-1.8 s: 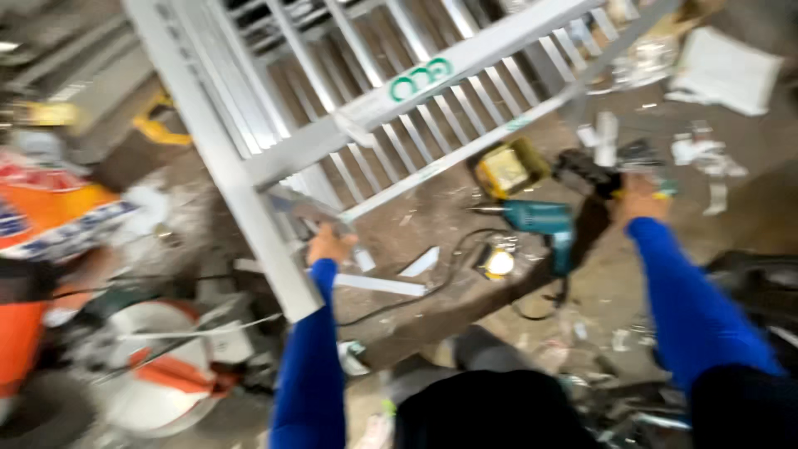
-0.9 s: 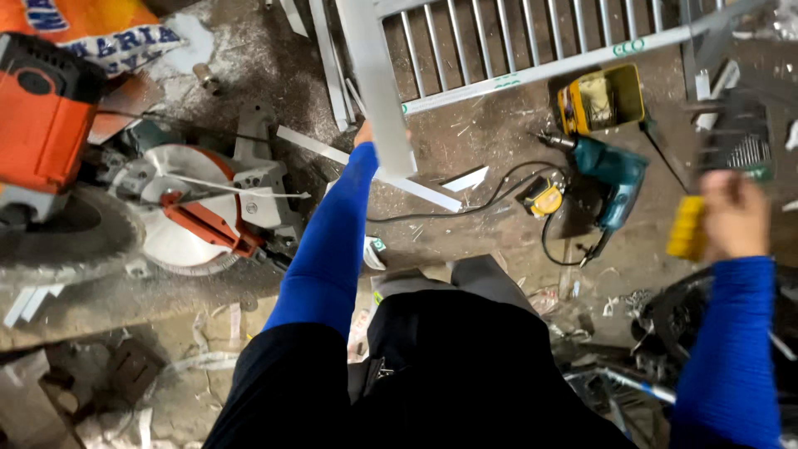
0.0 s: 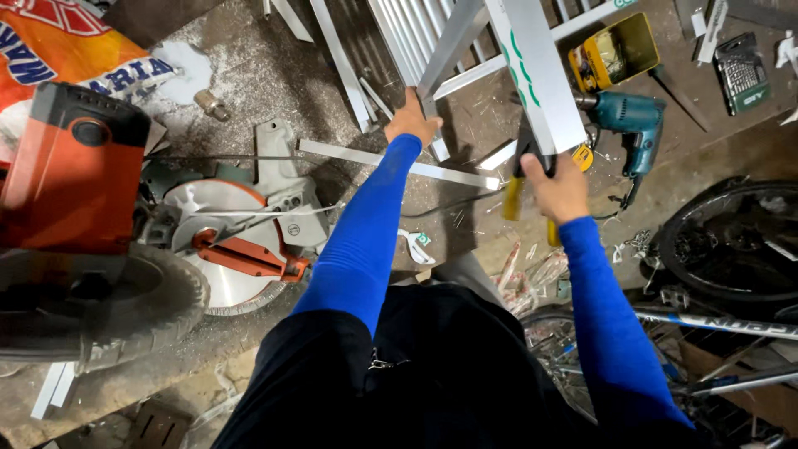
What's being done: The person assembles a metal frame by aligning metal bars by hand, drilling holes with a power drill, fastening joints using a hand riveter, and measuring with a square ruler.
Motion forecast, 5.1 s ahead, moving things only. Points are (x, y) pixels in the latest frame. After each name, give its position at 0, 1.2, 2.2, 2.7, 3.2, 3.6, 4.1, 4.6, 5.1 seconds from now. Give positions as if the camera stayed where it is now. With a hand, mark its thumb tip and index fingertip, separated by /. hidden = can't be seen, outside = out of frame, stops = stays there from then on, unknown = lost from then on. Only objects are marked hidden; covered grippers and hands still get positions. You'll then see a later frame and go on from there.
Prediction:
hand riveter with yellow handles: (529, 162) (461, 183) (455, 181) (455, 178) (454, 182) (456, 185) (456, 185) (455, 180) (447, 181)
aluminium frame with bars: (499, 37) (489, 55) (484, 48) (480, 32) (483, 38) outside (501, 13) (491, 26) (493, 28)
right hand: (524, 158)/(545, 157) (455, 177)/(475, 188) (451, 176)/(467, 191) (452, 173)/(469, 187) (449, 179)/(462, 191) (451, 180)/(461, 196) (450, 178)/(464, 195) (450, 176)/(465, 189) (441, 187)/(442, 195)

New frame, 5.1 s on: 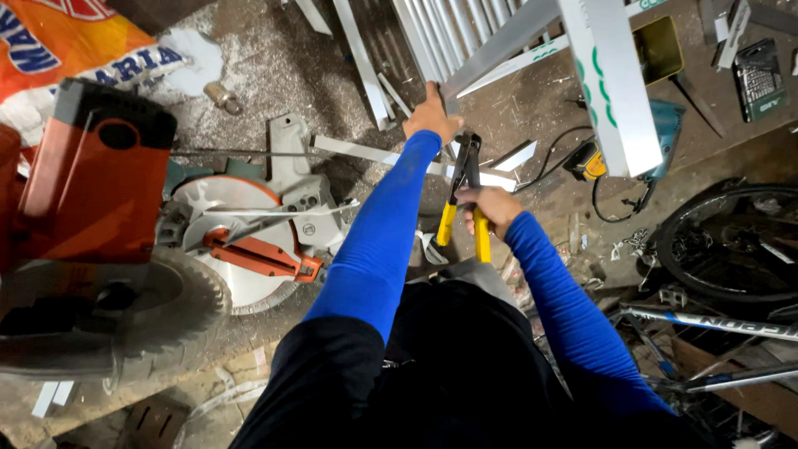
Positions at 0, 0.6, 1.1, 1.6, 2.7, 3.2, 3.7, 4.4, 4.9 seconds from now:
aluminium frame with bars: (524, 31) (518, 52) (505, 60) (505, 63) (494, 71) (510, 59) (513, 59) (498, 74) (506, 65)
right hand: (459, 193)/(459, 201) (458, 194)/(459, 205) (452, 199)/(454, 200) (453, 180)/(458, 202) (453, 168)/(448, 192) (452, 159)/(443, 187) (449, 159)/(441, 186) (446, 164)/(449, 186) (454, 194)/(460, 193)

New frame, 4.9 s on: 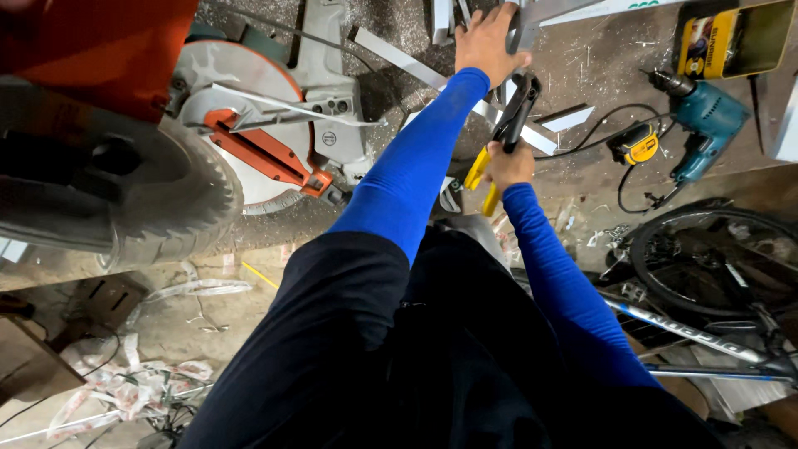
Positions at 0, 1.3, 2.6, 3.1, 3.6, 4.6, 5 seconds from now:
hand riveter with yellow handles: (506, 137) (510, 134) (487, 126) (463, 119) (465, 131) (499, 132) (499, 132)
aluminium frame with bars: (592, 7) outside outside stops
metal square ruler: hidden hidden hidden outside outside outside (771, 168)
left hand: (525, 60)/(510, 5) (538, 37)/(501, 9) (504, 131)/(467, 125) (470, 132)/(448, 139) (470, 150)/(445, 153) (466, 153)/(447, 155) (460, 153)/(454, 148)
right hand: (493, 144)/(498, 146) (511, 131)/(507, 142) (708, 130)/(704, 133) (795, 89)/(796, 87) outside outside (736, 165)/(732, 165)

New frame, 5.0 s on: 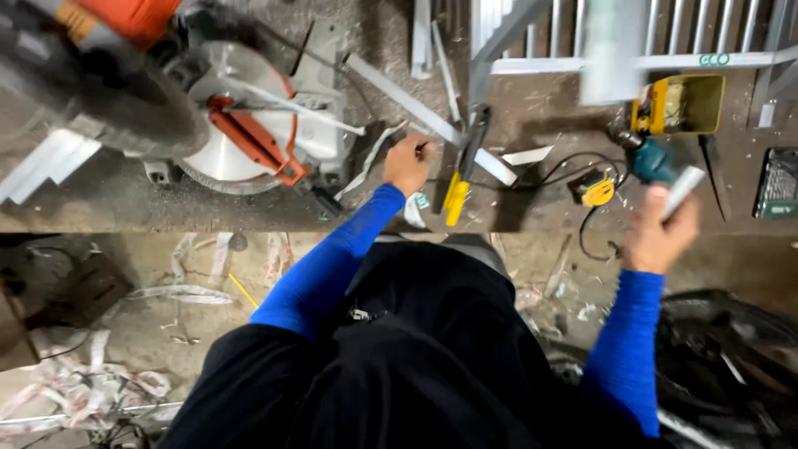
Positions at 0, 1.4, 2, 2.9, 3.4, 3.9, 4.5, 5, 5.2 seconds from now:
aluminium frame with bars: (623, 37) (623, 37) (623, 37) (604, 2) (600, 3) (583, 9) (587, 9) (587, 17) (585, 17)
metal square ruler: (683, 190) outside (412, 54) (459, 61) (517, 85) (519, 78) (521, 83) stops
left hand: (429, 146)/(426, 143) (457, 28)/(467, 39) (391, 63)/(408, 71) (437, 68)/(454, 77) (480, 80)/(487, 90) (488, 76)/(500, 88) (491, 90)/(504, 100) stops
right hand: (657, 187)/(657, 192) (481, 32)/(488, 26) (503, 55)/(507, 58) outside outside outside outside outside outside

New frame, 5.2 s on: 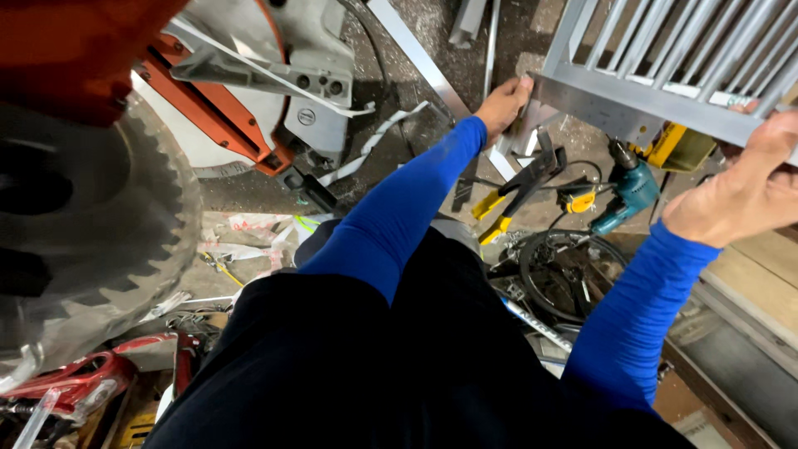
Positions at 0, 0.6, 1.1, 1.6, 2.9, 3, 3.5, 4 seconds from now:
aluminium frame with bars: (683, 60) (691, 60) (689, 57) (699, 57) outside outside outside outside
metal square ruler: (565, 99) (568, 98) (569, 98) (566, 102) (570, 101) (566, 100) (564, 74) (562, 95)
left hand: (530, 81)/(537, 92) (531, 80)/(538, 83) (533, 82)/(541, 83) (537, 86)/(524, 79) (563, 136)/(542, 84) (559, 138)/(551, 103) (553, 109)/(549, 53) (531, 73)/(555, 90)
right hand: (789, 126)/(760, 133) (778, 127)/(767, 127) (787, 124)/(781, 117) (783, 118)/(762, 120) outside outside (790, 4)/(794, 7) outside/(797, 118)

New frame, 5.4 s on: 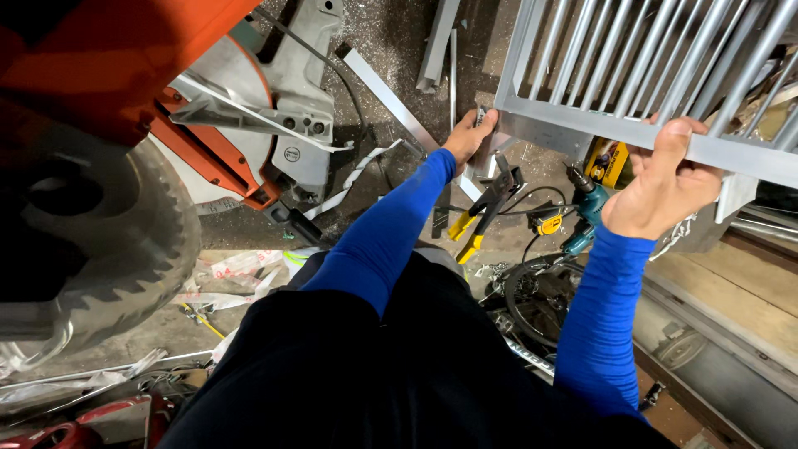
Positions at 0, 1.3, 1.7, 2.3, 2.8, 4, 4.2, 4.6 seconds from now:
aluminium frame with bars: (648, 75) (636, 77) (632, 81) (634, 80) (638, 80) (646, 103) stops
metal square ruler: (519, 128) (521, 131) (522, 133) (526, 133) (526, 131) (434, 109) (427, 111) (379, 90)
left hand: (493, 113)/(490, 115) (494, 116)/(487, 117) (494, 116)/(486, 118) (499, 114)/(488, 115) (498, 113)/(480, 112) (419, 62)/(394, 66) (414, 75)/(389, 65) (434, 105)/(421, 94)
right hand: (681, 125)/(681, 124) (672, 131)/(674, 129) (673, 131)/(674, 129) (682, 132)/(678, 131) (680, 135)/(678, 134) (577, 153)/(595, 141) (501, 195)/(519, 188) (468, 211)/(487, 211)

